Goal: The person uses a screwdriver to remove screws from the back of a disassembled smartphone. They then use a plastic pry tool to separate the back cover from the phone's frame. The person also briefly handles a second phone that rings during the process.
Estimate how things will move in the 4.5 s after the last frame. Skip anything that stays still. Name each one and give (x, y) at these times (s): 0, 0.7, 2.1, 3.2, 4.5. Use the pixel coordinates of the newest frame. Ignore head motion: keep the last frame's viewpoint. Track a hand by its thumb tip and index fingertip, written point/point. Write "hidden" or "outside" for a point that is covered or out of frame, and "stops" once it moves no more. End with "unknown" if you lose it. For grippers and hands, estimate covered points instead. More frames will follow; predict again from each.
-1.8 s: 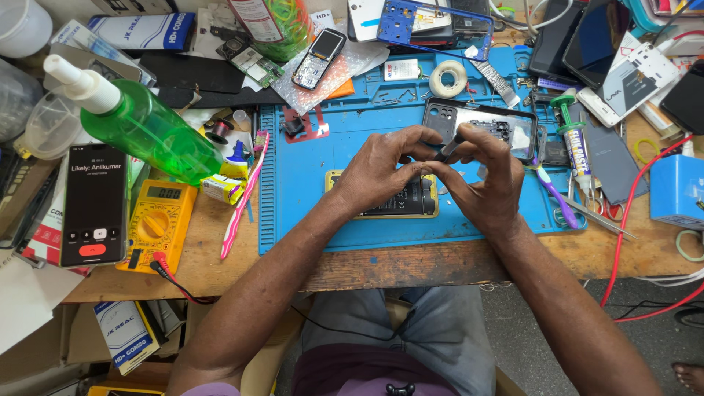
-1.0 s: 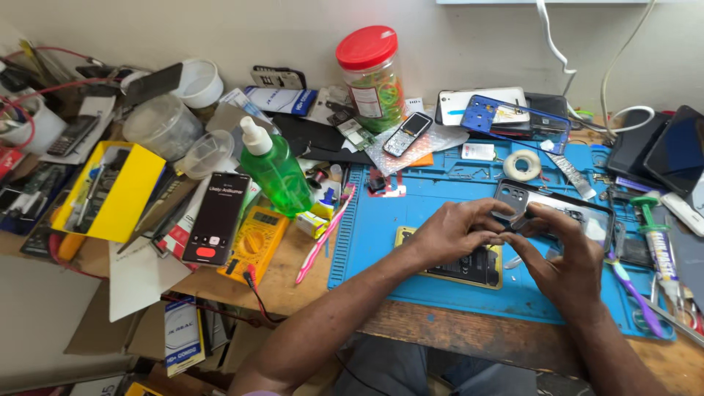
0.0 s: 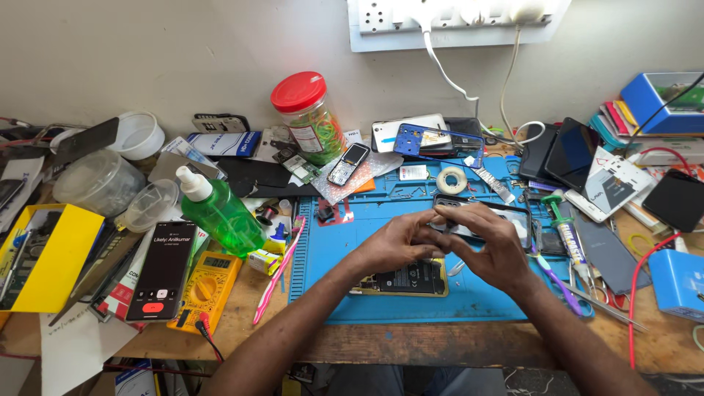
black and silver precision screwdriver: (449, 227) (449, 222) (471, 215) (468, 216) (467, 220)
left hand: (447, 255)/(454, 219) (452, 243)/(458, 203) (434, 247)/(436, 238) (460, 243)/(460, 195) (465, 246)/(464, 198)
right hand: (443, 241)/(443, 207) (453, 236)/(456, 205) (462, 226)/(484, 185) (456, 233)/(464, 198) (458, 236)/(467, 197)

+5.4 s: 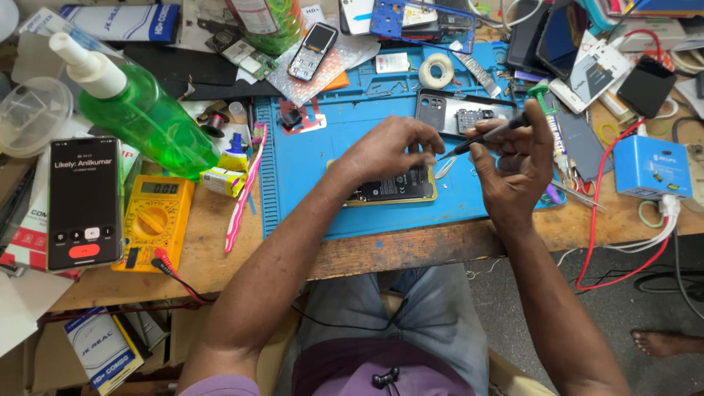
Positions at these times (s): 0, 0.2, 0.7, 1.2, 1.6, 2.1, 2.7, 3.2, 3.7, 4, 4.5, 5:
black and silver precision screwdriver: (485, 135) (495, 132) (588, 129) (494, 143) (466, 142) (462, 140) (453, 139) (455, 139) (460, 136) (458, 137) (453, 139) (459, 135)
left hand: (432, 161)/(439, 150) (441, 163)/(437, 157) (487, 130)/(490, 133) (450, 145)/(467, 127) (447, 159)/(453, 128) (446, 157)/(457, 133) (440, 163)/(445, 128) (454, 168)/(453, 117) (451, 157)/(461, 106) (453, 161)/(462, 108) (451, 170)/(454, 118) (433, 160)/(451, 122)
right hand: (472, 145)/(528, 105) (489, 139)/(556, 104) (563, 133)/(649, 123) (488, 147)/(538, 114) (452, 153)/(484, 117) (444, 152)/(477, 120) (440, 154)/(461, 115) (447, 151)/(461, 110) (449, 150)/(464, 109) (447, 152)/(462, 111) (446, 156)/(459, 115) (444, 157)/(468, 112)

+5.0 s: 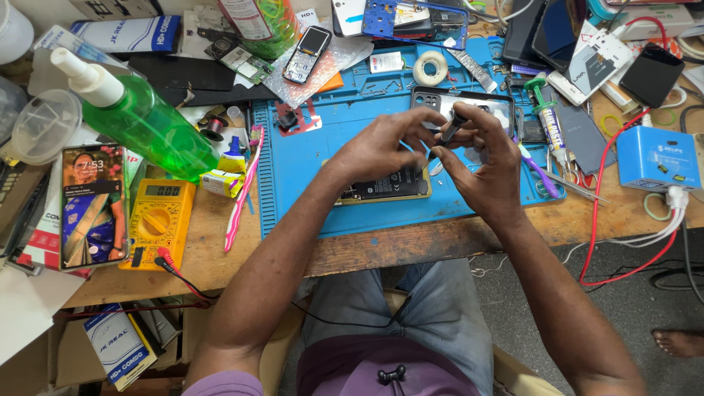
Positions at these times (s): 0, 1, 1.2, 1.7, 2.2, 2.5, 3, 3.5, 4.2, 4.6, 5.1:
black and silver precision screwdriver: (449, 131) (455, 145) (454, 147) (443, 144) (450, 135) (449, 139) (448, 147) (448, 150) (433, 157) (444, 146) (469, 147)
left hand: (425, 158)/(442, 119) (414, 181)/(417, 151) (415, 181)/(419, 150) (428, 164)/(446, 120) (447, 167)/(450, 114) (445, 169)/(452, 114) (438, 173)/(449, 104) (352, 54)/(344, 29) (364, 63)/(357, 44) (413, 112)/(410, 91) (418, 158)/(421, 130)
right hand: (435, 154)/(456, 107) (443, 158)/(470, 115) (436, 160)/(468, 120) (435, 165)/(451, 123) (441, 154)/(452, 115) (440, 155)/(452, 118) (440, 159)/(450, 122) (442, 154)/(448, 126) (429, 165)/(414, 145) (439, 159)/(433, 120) (457, 159)/(491, 110)

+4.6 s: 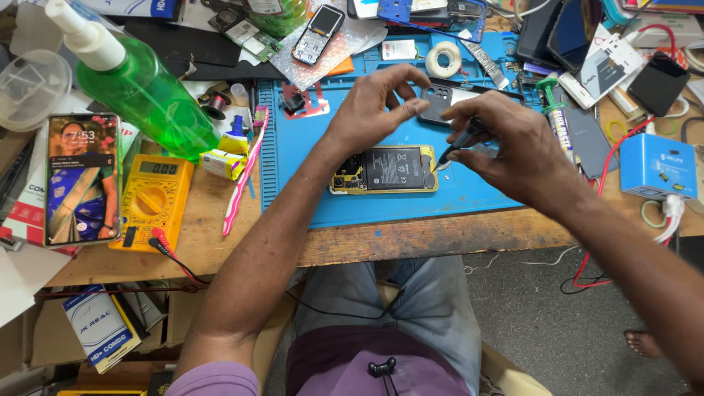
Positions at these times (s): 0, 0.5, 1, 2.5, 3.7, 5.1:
black and silver precision screwdriver: (458, 144) (483, 146) (472, 158) (464, 150) (463, 161) (460, 152)
left hand: (426, 106)/(425, 85) (426, 155)/(431, 125) (410, 185)/(430, 137) (458, 188)/(479, 122) (406, 176)/(436, 129) (449, 184)/(472, 131)
right hand: (451, 157)/(449, 117) (468, 159)/(511, 111) (458, 170)/(489, 125) (453, 166)/(473, 121) (452, 173)/(483, 125) (445, 167)/(460, 126)

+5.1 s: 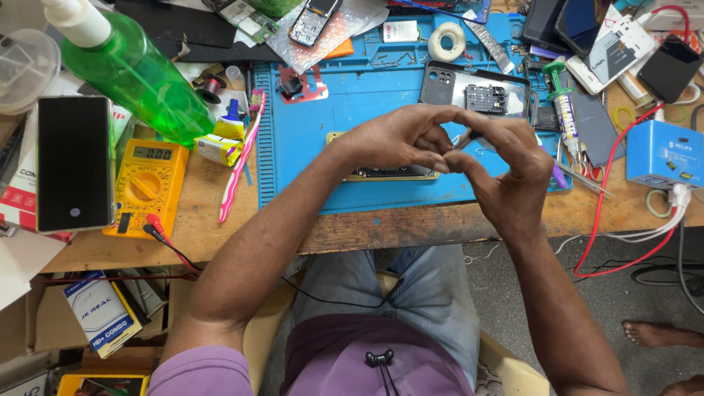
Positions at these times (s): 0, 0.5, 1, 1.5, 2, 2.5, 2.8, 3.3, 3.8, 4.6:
black and silver precision screwdriver: (462, 142) (460, 142) (465, 143) (461, 154) (459, 152) (476, 143) (511, 126) (587, 142) (566, 146) (498, 155)
left hand: (451, 175)/(475, 120) (453, 186)/(477, 123) (452, 174)/(478, 112) (390, 29)/outside (394, 36)/(381, 3) (431, 98)/(429, 81) (439, 157)/(438, 145) (481, 118)/(467, 115) (495, 117)/(500, 114) (431, 172)/(434, 152)
right hand: (446, 158)/(463, 114) (458, 152)/(466, 117) (461, 148)/(472, 111) (453, 165)/(472, 116) (446, 170)/(465, 119) (455, 161)/(504, 105) (483, 139)/(564, 92) (558, 142)/(660, 132) (532, 151)/(618, 133) (477, 166)/(535, 130)

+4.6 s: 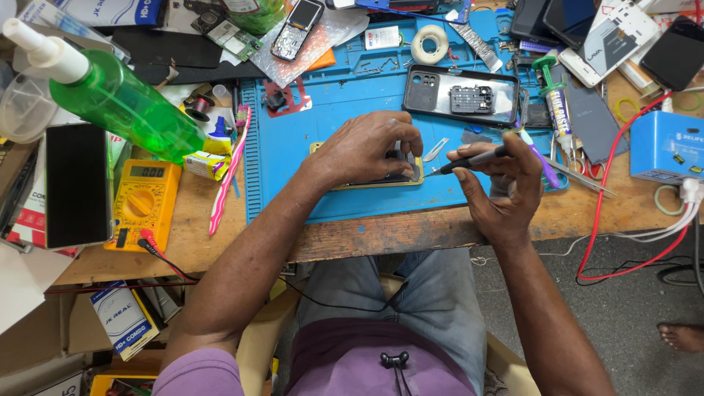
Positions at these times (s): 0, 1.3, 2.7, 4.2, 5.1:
black and silver precision screwdriver: (473, 160) (552, 151) (444, 137) (441, 130) (525, 111)
left hand: (412, 177)/(414, 157) (460, 111)/(475, 106) (399, 166)/(406, 143) (400, 168)/(408, 146) (408, 152)/(408, 149)
right hand: (456, 171)/(504, 133) (524, 150)/(608, 142) (432, 145)/(470, 104) (428, 147)/(467, 94) (498, 125)/(591, 103)

